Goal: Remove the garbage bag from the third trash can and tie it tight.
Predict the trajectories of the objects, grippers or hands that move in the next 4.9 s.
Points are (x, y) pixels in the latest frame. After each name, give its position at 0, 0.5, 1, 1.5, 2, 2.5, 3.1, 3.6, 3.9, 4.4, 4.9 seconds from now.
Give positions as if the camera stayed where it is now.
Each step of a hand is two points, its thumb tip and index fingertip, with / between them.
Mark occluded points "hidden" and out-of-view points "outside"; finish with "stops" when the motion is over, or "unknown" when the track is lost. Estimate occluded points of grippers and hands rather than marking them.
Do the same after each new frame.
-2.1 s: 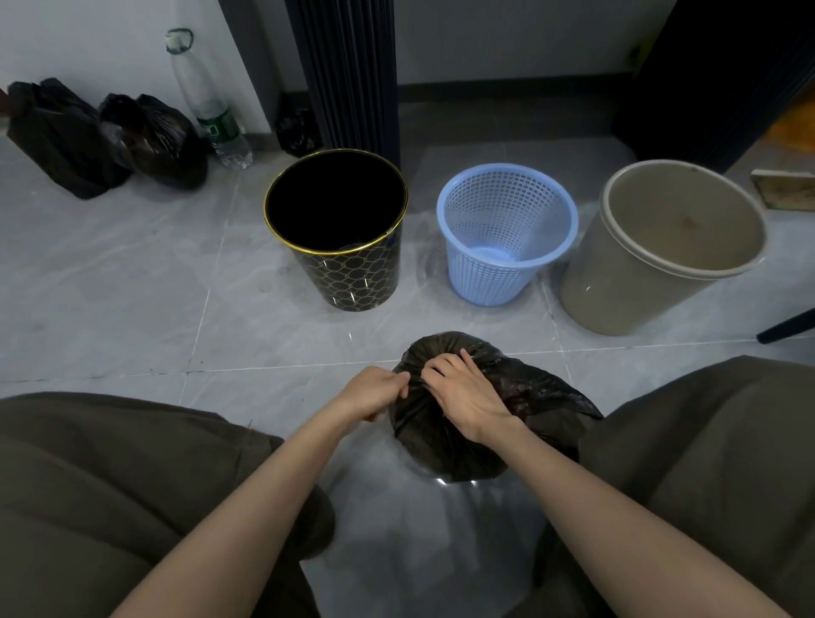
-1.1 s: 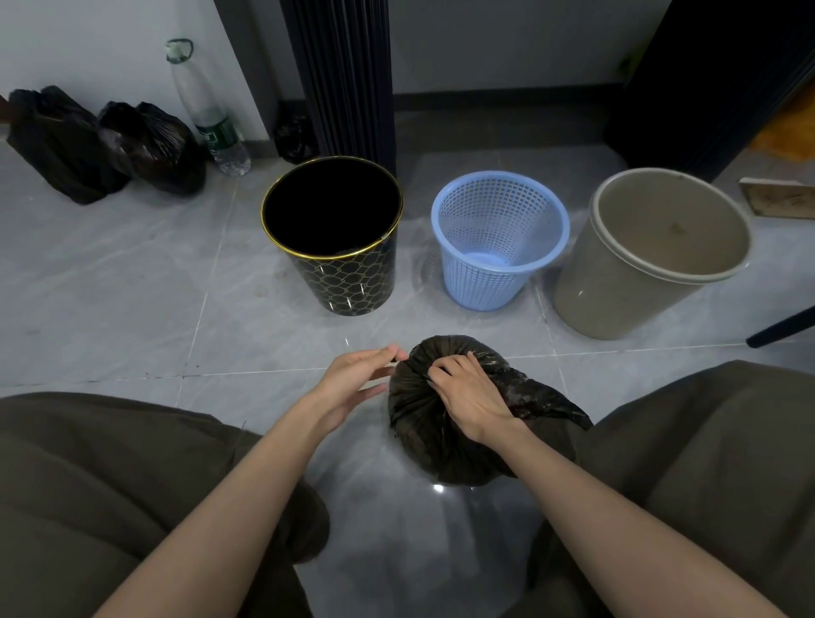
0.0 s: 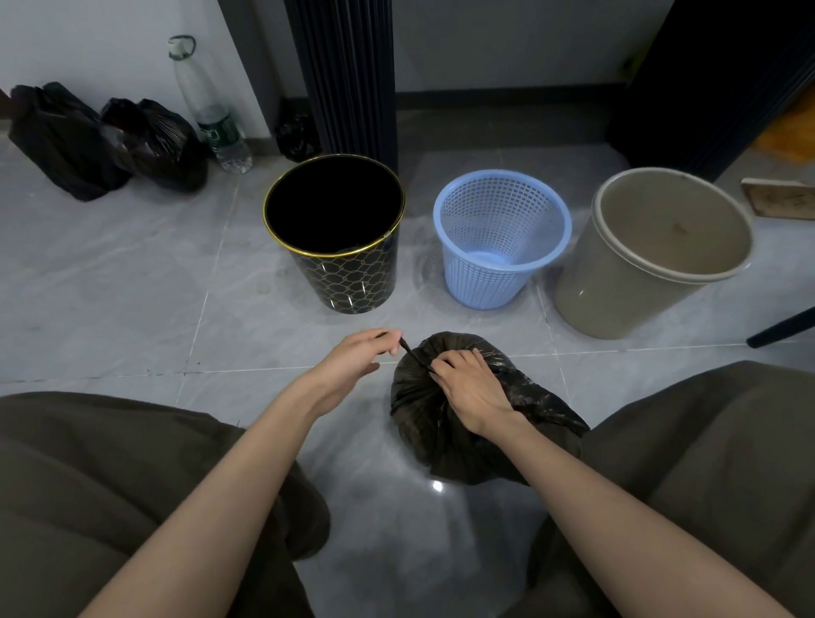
filled black garbage bag: (456, 408) (452, 412) (461, 416) (460, 415) (458, 427) (457, 433) (462, 438) (460, 438) (462, 439) (460, 439) (469, 440)
left hand: (400, 331)/(394, 355) (396, 325)/(415, 335) (414, 319)/(434, 321) (488, 389)/(481, 336) (509, 437)/(496, 387) (485, 411)/(480, 407) (489, 407)/(485, 397) (489, 403)/(487, 406) (492, 407)/(491, 411) (484, 407)/(483, 415) (440, 384)/(451, 360)
right hand: (434, 370)/(431, 369) (435, 405)/(423, 355) (489, 482)/(509, 373) (539, 389)/(522, 389) (499, 395)/(492, 403) (538, 404)/(533, 397) (498, 395)/(487, 408) (505, 385)/(507, 403) (505, 402)/(502, 414) (514, 377)/(499, 401) (501, 385)/(496, 370)

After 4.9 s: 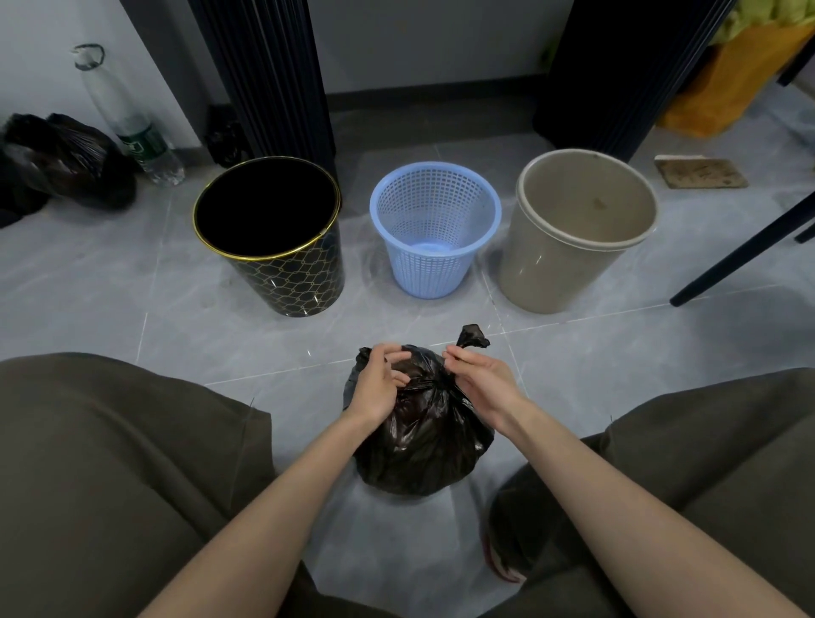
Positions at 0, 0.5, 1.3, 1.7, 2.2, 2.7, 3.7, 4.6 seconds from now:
left hand: (387, 370)/(396, 346) (367, 361)/(374, 350) (408, 392)/(399, 359) (398, 361)/(408, 373) (422, 347)/(435, 369) (438, 375)/(435, 400) (411, 379)/(425, 378) (381, 387)/(388, 393)
right hand: (443, 363)/(439, 350) (455, 365)/(446, 360) (453, 357)/(450, 353) (458, 359)/(455, 355) (449, 370)/(445, 371) (447, 378)/(442, 381) (438, 373)/(443, 382) (485, 378)/(479, 384)

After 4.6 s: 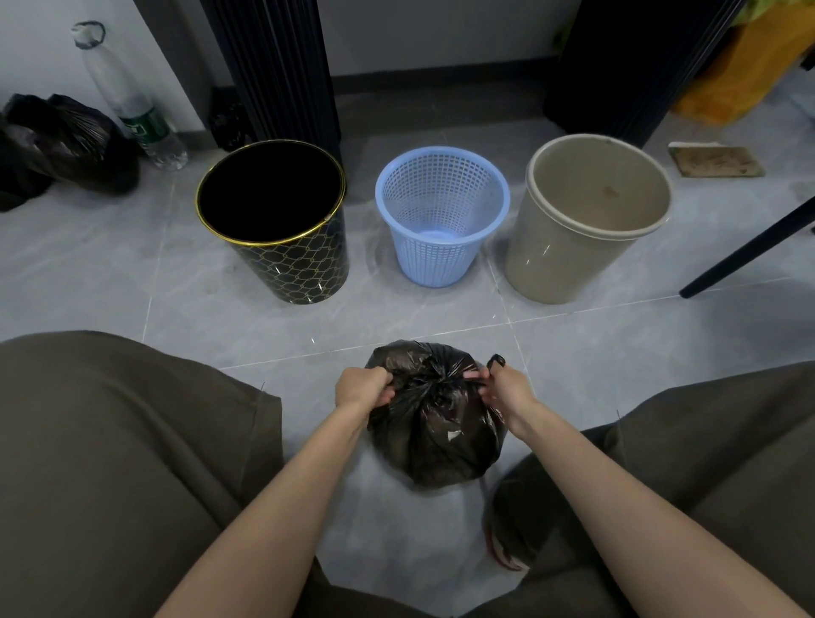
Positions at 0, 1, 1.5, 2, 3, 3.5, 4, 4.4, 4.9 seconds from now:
left hand: (385, 375)/(392, 381) (447, 385)/(453, 381) (409, 363)/(423, 373) (418, 367)/(430, 379) (444, 368)/(445, 368) (441, 389)/(429, 389) (433, 413)/(425, 412) (432, 411)/(424, 411) (415, 391)/(443, 364)
right hand: (490, 368)/(484, 373) (464, 352)/(450, 359) (441, 381)/(446, 372) (434, 386)/(430, 382) (432, 404)/(445, 421) (441, 382)/(441, 406) (442, 387)/(460, 391) (443, 403)/(448, 395) (455, 415)/(461, 402)

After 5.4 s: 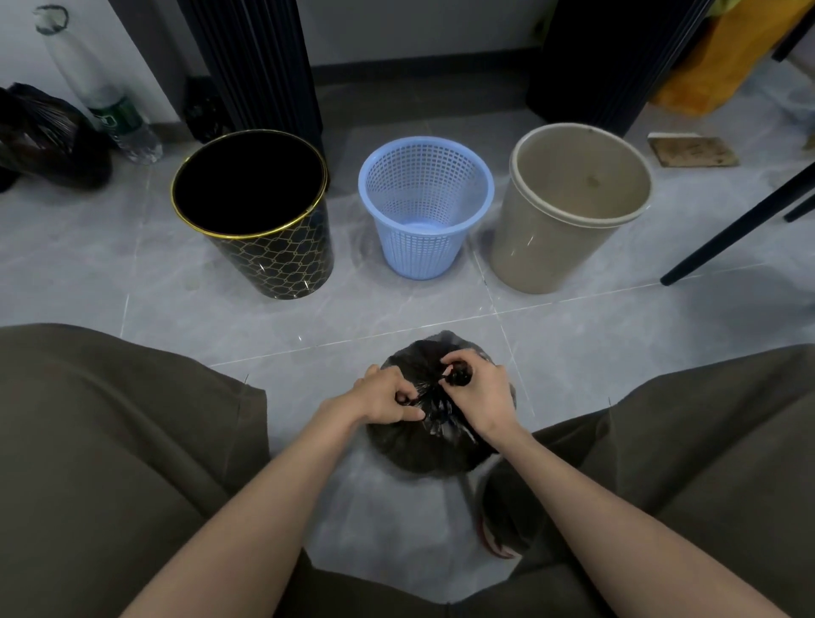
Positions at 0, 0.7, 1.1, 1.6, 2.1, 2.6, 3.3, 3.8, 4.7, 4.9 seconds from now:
filled black garbage bag: (438, 405) (418, 415) (416, 417) (417, 417) (417, 417) (417, 422) (421, 416) (422, 334) outside hidden
left hand: (425, 413)/(416, 406) (410, 373)/(418, 376) (415, 385)/(416, 387) (398, 385)/(409, 388) (387, 396)/(396, 396) (401, 409)/(401, 403) (397, 405)/(392, 408) (382, 319)/(382, 321) outside unknown
right hand: (443, 382)/(440, 368) (429, 381)/(431, 373) (426, 387)/(432, 390) (424, 380)/(464, 395) (444, 383)/(463, 398) (428, 414)/(410, 376) (422, 392)/(416, 386) (423, 309)/(420, 305) outside unknown

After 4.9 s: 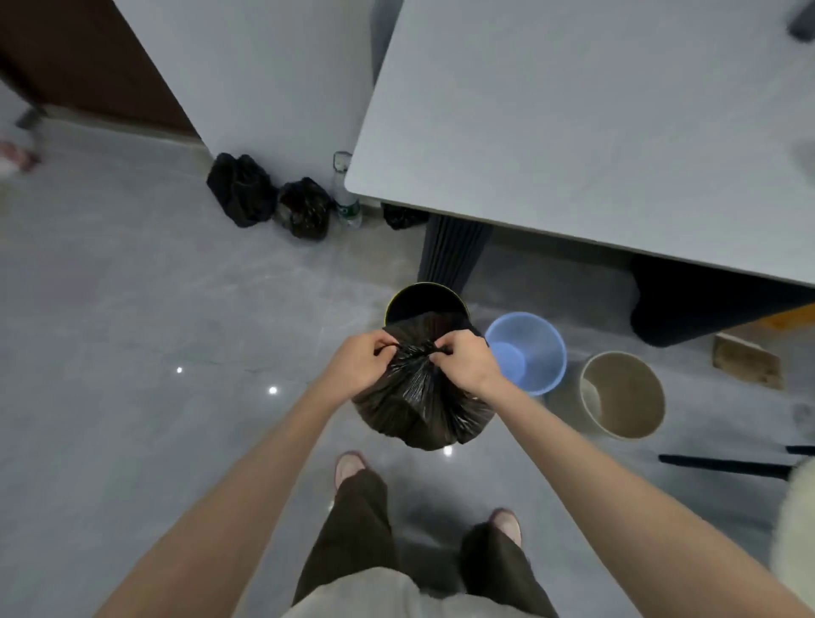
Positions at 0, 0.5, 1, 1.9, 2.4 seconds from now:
filled black garbage bag: (424, 381) (271, 289) (200, 208) (190, 181) (235, 216)
left hand: (392, 347)/(396, 347) (234, 264)/(241, 254) (150, 185)/(156, 169) (171, 162)/(179, 161) (222, 199)/(227, 200)
right hand: (432, 354)/(432, 345) (277, 259)/(283, 257) (204, 190)/(215, 191) (198, 176)/(205, 182) (240, 214)/(245, 218)

